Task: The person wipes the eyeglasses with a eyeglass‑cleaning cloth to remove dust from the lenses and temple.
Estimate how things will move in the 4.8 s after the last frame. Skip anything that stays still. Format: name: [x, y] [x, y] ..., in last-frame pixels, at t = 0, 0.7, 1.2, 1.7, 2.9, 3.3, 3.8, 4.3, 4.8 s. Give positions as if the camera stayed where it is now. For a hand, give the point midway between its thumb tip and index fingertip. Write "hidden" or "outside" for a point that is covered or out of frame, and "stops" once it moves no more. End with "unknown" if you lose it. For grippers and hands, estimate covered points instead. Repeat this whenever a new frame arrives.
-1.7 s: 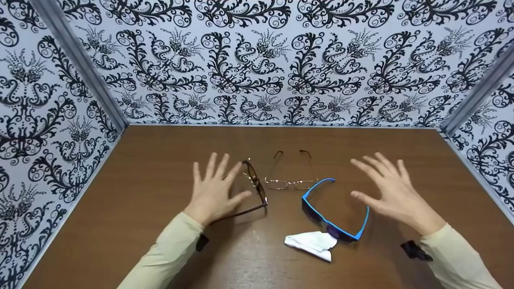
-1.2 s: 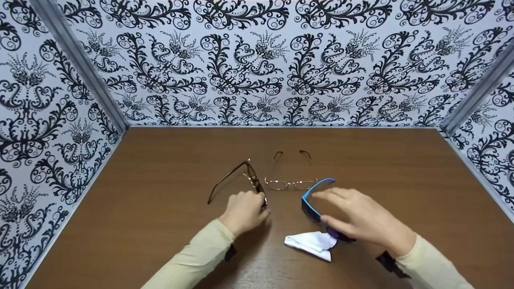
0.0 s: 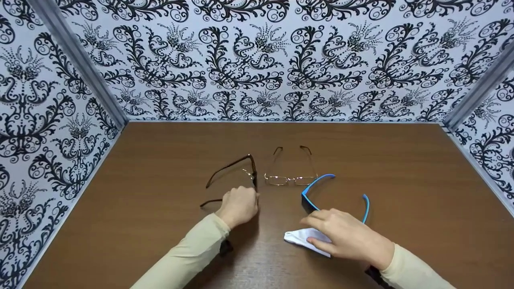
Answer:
brown sunglasses with amber lenses: [255, 179] [256, 186] [258, 190] [255, 183] [300, 159] [303, 156] [304, 154] [307, 160] [305, 165]
white cleaning cloth: [308, 240] [300, 240] [293, 238] [294, 232] [305, 165] [306, 163] [306, 183] [310, 172] [314, 185]
left hand: [256, 204] [245, 216] [242, 220] [244, 212] [290, 190] [294, 187] [293, 186] [295, 190] [293, 196]
right hand: [307, 234] [306, 248] [302, 235] [305, 229] [304, 163] [303, 161] [304, 183] [305, 171] [312, 184]

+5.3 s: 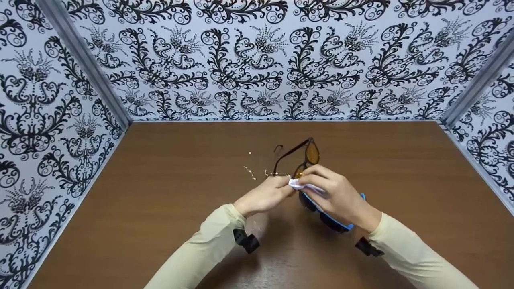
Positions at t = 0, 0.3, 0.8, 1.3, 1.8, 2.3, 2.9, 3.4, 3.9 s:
white cleaning cloth: [305, 186] [312, 187] [304, 187] [313, 177] [312, 193] [312, 195] [310, 185] [314, 185] [313, 196]
right hand: [301, 188] [309, 188] [301, 187] [309, 174] [304, 192] [307, 195] [305, 183] [307, 181] [307, 191]

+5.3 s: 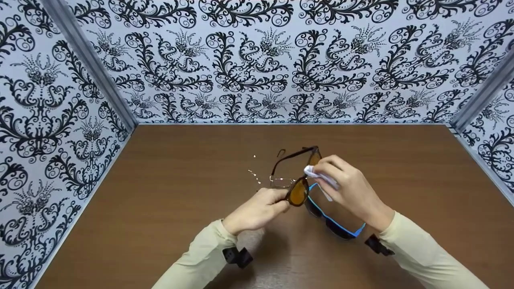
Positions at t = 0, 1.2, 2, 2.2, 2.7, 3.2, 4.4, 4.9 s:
brown sunglasses with amber lenses: [307, 176] [308, 181] [307, 177] [307, 177] [311, 181] [311, 186] [307, 181] [308, 178]
white cleaning cloth: [321, 179] [322, 174] [320, 181] [324, 181] [324, 178] [334, 168] [333, 180] [292, 187]
right hand: [316, 176] [319, 171] [317, 178] [321, 179] [322, 178] [330, 168] [327, 178] [299, 191]

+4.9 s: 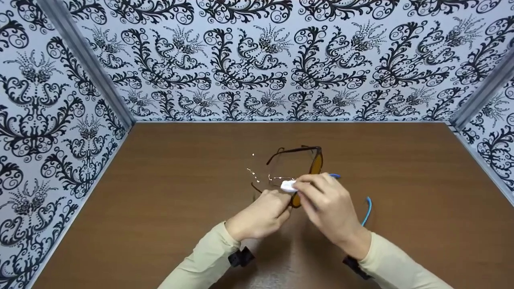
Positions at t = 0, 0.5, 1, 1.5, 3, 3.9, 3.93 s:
brown sunglasses with amber lenses: [308, 177] [311, 175] [314, 185] [304, 168] [286, 153] [282, 154] [282, 154]
white cleaning cloth: [291, 186] [300, 172] [332, 156] [333, 178] [292, 193] [288, 197] [288, 197]
left hand: [292, 210] [291, 209] [290, 215] [295, 199] [269, 190] [266, 185] [265, 185]
right hand: [298, 190] [308, 176] [333, 154] [333, 170] [293, 181] [287, 190] [287, 190]

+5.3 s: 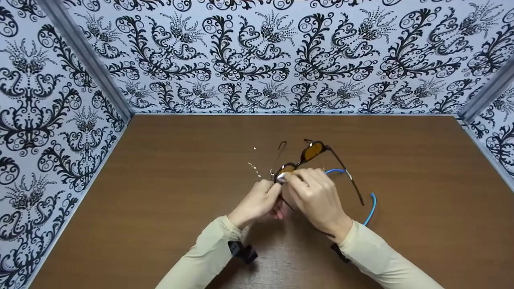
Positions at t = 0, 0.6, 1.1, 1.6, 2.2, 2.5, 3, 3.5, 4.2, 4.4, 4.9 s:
brown sunglasses with amber lenses: [300, 164] [302, 165] [302, 166] [302, 170] [302, 171] [303, 174] [303, 175] [301, 175] [306, 180] stops
white cleaning cloth: [283, 178] [282, 180] [281, 181] [288, 178] [293, 181] [292, 197] [296, 205] [308, 191] [323, 181] [320, 190] [330, 167]
left hand: [285, 198] [286, 197] [288, 201] [288, 207] [290, 209] [290, 207] [291, 210] [287, 210] [289, 215] stops
right hand: [290, 179] [287, 181] [285, 183] [294, 181] [295, 181] [291, 193] [289, 194] [307, 184] [322, 172] [318, 181] [336, 169]

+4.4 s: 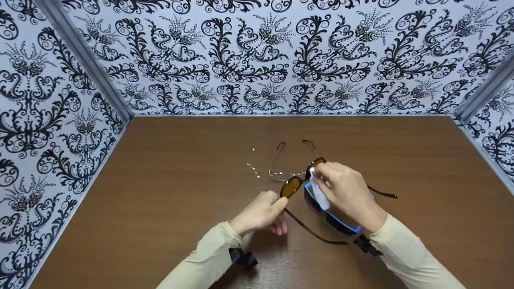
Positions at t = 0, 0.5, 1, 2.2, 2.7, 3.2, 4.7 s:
brown sunglasses with amber lenses: [304, 180] [306, 181] [307, 180] [309, 179] [312, 179] [309, 180] [285, 171]
white cleaning cloth: [319, 189] [328, 167] [319, 175] [322, 172] [334, 169] [327, 178] [364, 196]
left hand: [288, 214] [287, 217] [291, 216] [293, 216] [295, 216] [293, 215] [271, 204]
right hand: [317, 181] [335, 169] [324, 177] [330, 168] [342, 166] [334, 172] [374, 183]

